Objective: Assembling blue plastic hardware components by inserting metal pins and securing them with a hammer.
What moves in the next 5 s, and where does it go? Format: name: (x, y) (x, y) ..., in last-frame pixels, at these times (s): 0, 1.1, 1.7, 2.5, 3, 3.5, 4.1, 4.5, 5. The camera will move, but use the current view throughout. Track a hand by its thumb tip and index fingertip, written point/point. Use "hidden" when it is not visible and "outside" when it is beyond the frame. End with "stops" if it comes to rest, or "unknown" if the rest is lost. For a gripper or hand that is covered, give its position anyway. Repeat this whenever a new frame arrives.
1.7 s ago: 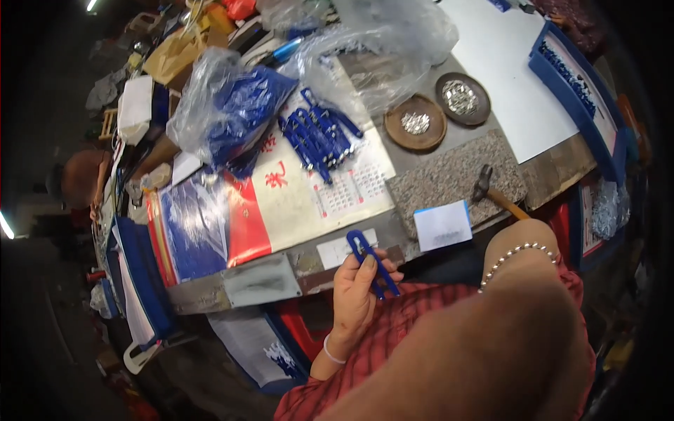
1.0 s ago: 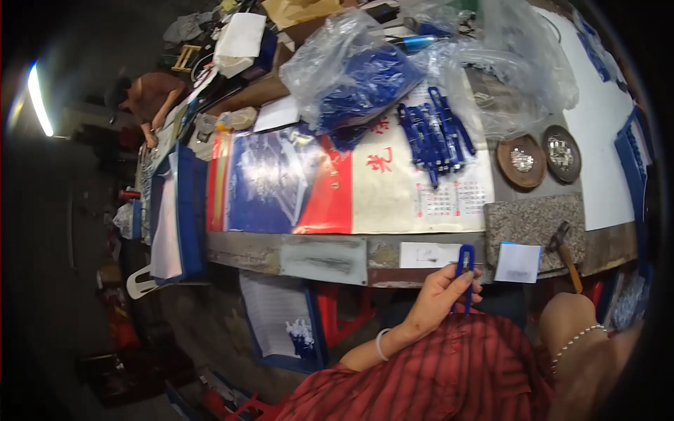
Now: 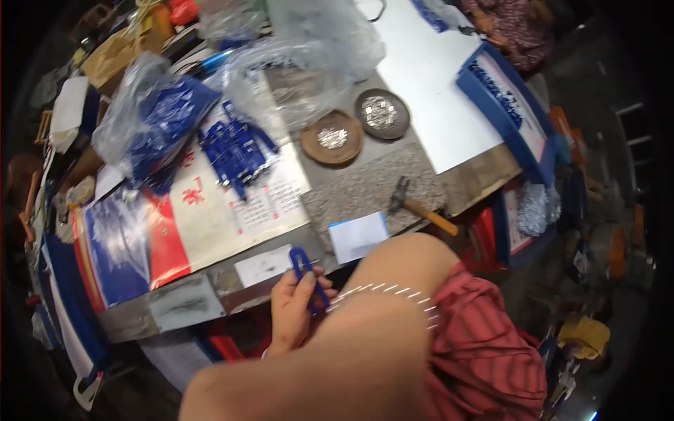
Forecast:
blue plastic compass body: (309, 280) (279, 277) (330, 280) (335, 287) (339, 293) (339, 288) (336, 287) stops
white plastic compass head: hidden hidden (341, 222) (336, 241) (338, 254) (340, 249) (335, 249) stops
left hand: (313, 273)/(323, 267) (282, 271)/(287, 264) (330, 278)/(339, 259) (339, 281)/(344, 259) (341, 286)/(347, 262) (344, 281)/(345, 255) (340, 280)/(341, 255) stops

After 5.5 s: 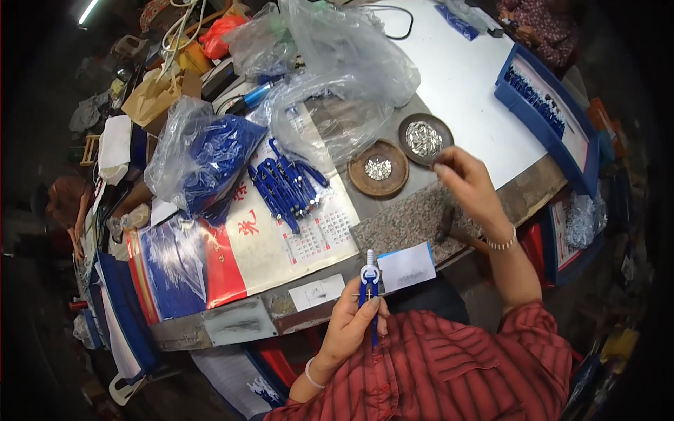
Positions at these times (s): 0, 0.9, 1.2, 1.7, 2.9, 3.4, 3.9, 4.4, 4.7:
blue plastic compass body: (370, 304) (368, 301) (369, 301) (385, 308) (381, 307) (383, 307) (382, 309) (383, 307) (389, 308)
white plastic compass head: (370, 270) (368, 267) (370, 269) (386, 273) (382, 271) (382, 272) (384, 270) (384, 270) (391, 274)
small metal pin: hidden hidden (439, 143) (429, 241) (397, 265) (390, 277) (382, 280) hidden hidden
left hand: (376, 302)/(376, 277) (376, 299)/(375, 276) (376, 298)/(378, 281) (390, 303)/(391, 279) (385, 301)/(387, 279) (388, 300)/(386, 277) (390, 299)/(390, 278) (392, 301)/(388, 275) (396, 305)/(393, 278)
right hand: (441, 170)/(438, 167) (437, 130)/(440, 128) (441, 146)/(445, 142) (434, 237)/(431, 231) (402, 262)/(399, 263) (393, 279)/(396, 276) (388, 281)/(391, 274) (386, 284)/(390, 265) (392, 284)/(386, 263)

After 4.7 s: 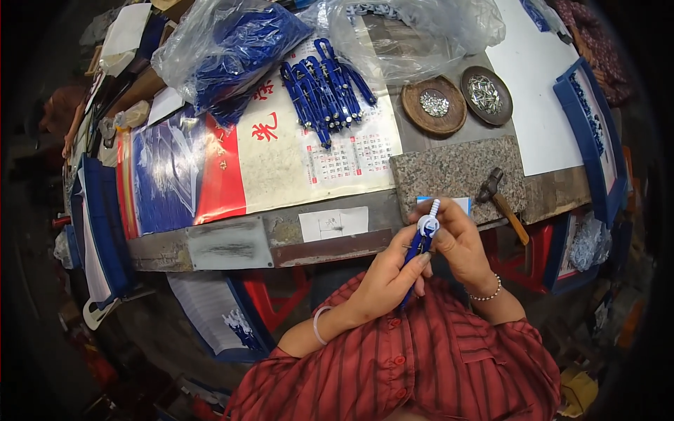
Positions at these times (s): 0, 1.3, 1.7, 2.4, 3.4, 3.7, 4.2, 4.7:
blue plastic compass body: (417, 261) (420, 260) (406, 249) (406, 239) (416, 256) (414, 257) (415, 248) (432, 267)
white plastic compass head: (429, 222) (429, 221) (413, 205) (410, 200) (422, 214) (420, 213) (422, 217) (448, 230)
small metal pin: hidden hidden hidden hidden (444, 225) (430, 227) (425, 230) hidden
left hand: (425, 259)/(425, 227) (428, 255)/(435, 236) (413, 243)/(415, 210) (412, 236)/(415, 211) (422, 250)/(426, 219) (422, 251)/(422, 219) (424, 251)/(417, 217) (438, 264)/(443, 238)
right hand: (433, 234)/(426, 207) (436, 214)/(415, 214) (505, 128)/(500, 120) (490, 98)/(495, 95) (451, 224)/(452, 224) (437, 235)/(446, 227) (436, 240)/(439, 233) (460, 238)/(464, 210)

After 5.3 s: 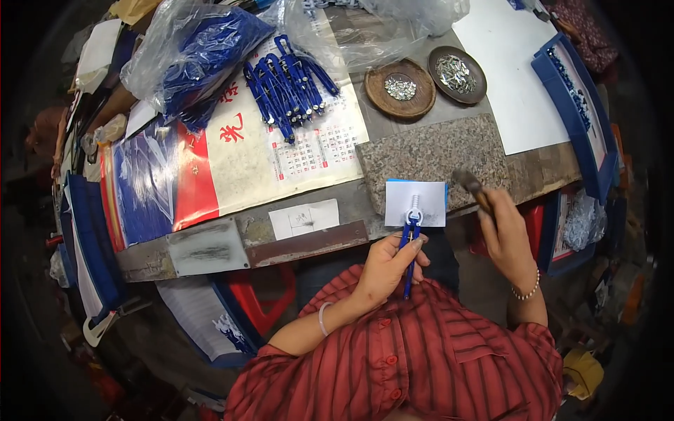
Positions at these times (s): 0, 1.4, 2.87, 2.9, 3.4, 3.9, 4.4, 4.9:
blue plastic compass body: (409, 253) (411, 252) (408, 253) (408, 251) (402, 254) (403, 258) (367, 245) (360, 235)
white plastic compass head: (414, 214) (414, 208) (413, 214) (413, 211) (409, 211) (411, 212) (363, 193) (357, 185)
wooden-handled hammer: (482, 200) (443, 230) (443, 246) (446, 242) (466, 194) (482, 180) stops
left hand: (417, 242)/(424, 242) (417, 237)/(426, 238) (413, 237)/(421, 243) (414, 236)/(421, 241) (410, 239)/(422, 235) (407, 251)/(419, 240) (363, 239)/(376, 215) (355, 254)/(357, 231)
right hand: (486, 216)/(486, 188) (455, 251)/(443, 217) (450, 253)/(442, 223) (450, 253)/(442, 221) (473, 209)/(470, 178) (411, 232)/(402, 188) (376, 272)/(374, 266) (369, 262)/(364, 256)

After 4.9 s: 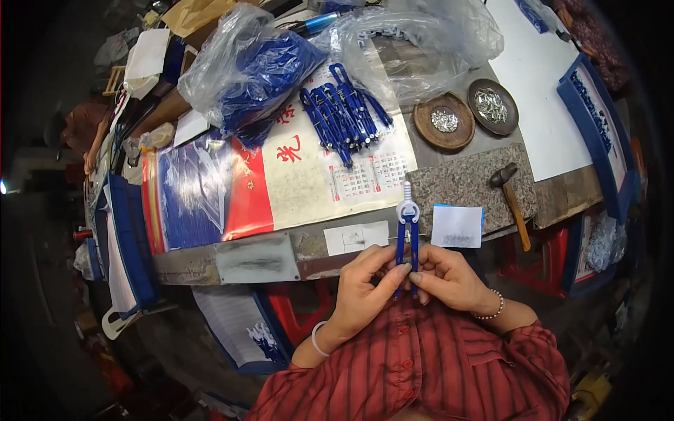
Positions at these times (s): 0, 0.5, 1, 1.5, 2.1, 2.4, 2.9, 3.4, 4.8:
blue plastic compass body: (408, 253) (400, 242) (395, 228) (373, 235) (340, 258) (336, 255) (338, 253) (310, 269) (271, 346)
white plastic compass head: (408, 208) (402, 198) (398, 177) (370, 185) (334, 214) (333, 214) (336, 210) (306, 245) (259, 333)
left hand: (403, 269)/(405, 249) (396, 261)/(397, 242) (390, 245)/(392, 241) (369, 251)/(372, 249) (336, 273)/(340, 266) (333, 269)/(335, 262) (333, 264)/(334, 257) (309, 289)/(303, 279) (275, 348)/(268, 343)
right hand: (414, 277)/(410, 271) (407, 267)/(405, 265) (401, 253)/(398, 253) (381, 258)/(378, 257) (347, 279)/(344, 276) (343, 277)/(339, 273) (342, 272)/(338, 269) (314, 322)/(300, 311) (340, 347)/(318, 336)

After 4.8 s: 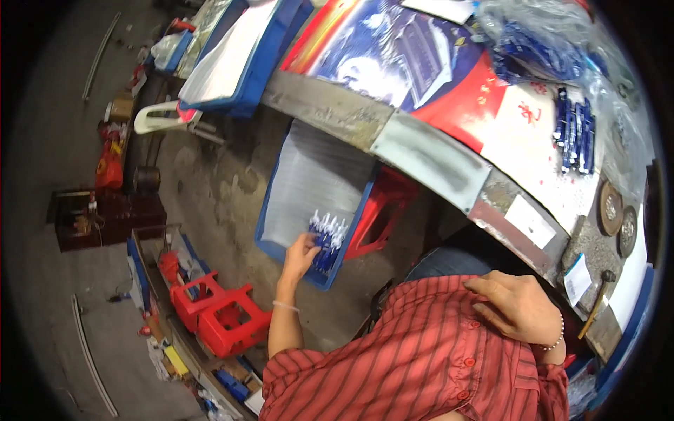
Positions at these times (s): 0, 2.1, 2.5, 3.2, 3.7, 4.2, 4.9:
blue plastic compass body: hidden (593, 152) (596, 147) (587, 271) (567, 284) (547, 309) (545, 311)
left hand: (319, 249)/(315, 239) (558, 148)/(556, 120) (560, 147)/(558, 121) (567, 280)/(579, 258) (556, 298)/(565, 280) (546, 314)/(549, 308) (545, 315)/(546, 309)
right hand: (480, 309)/(475, 285) (590, 139)/(593, 128) (587, 139)/(588, 140) (579, 277)/(583, 266) (547, 305)/(558, 292) (543, 323)/(545, 319) (547, 321)/(547, 317)

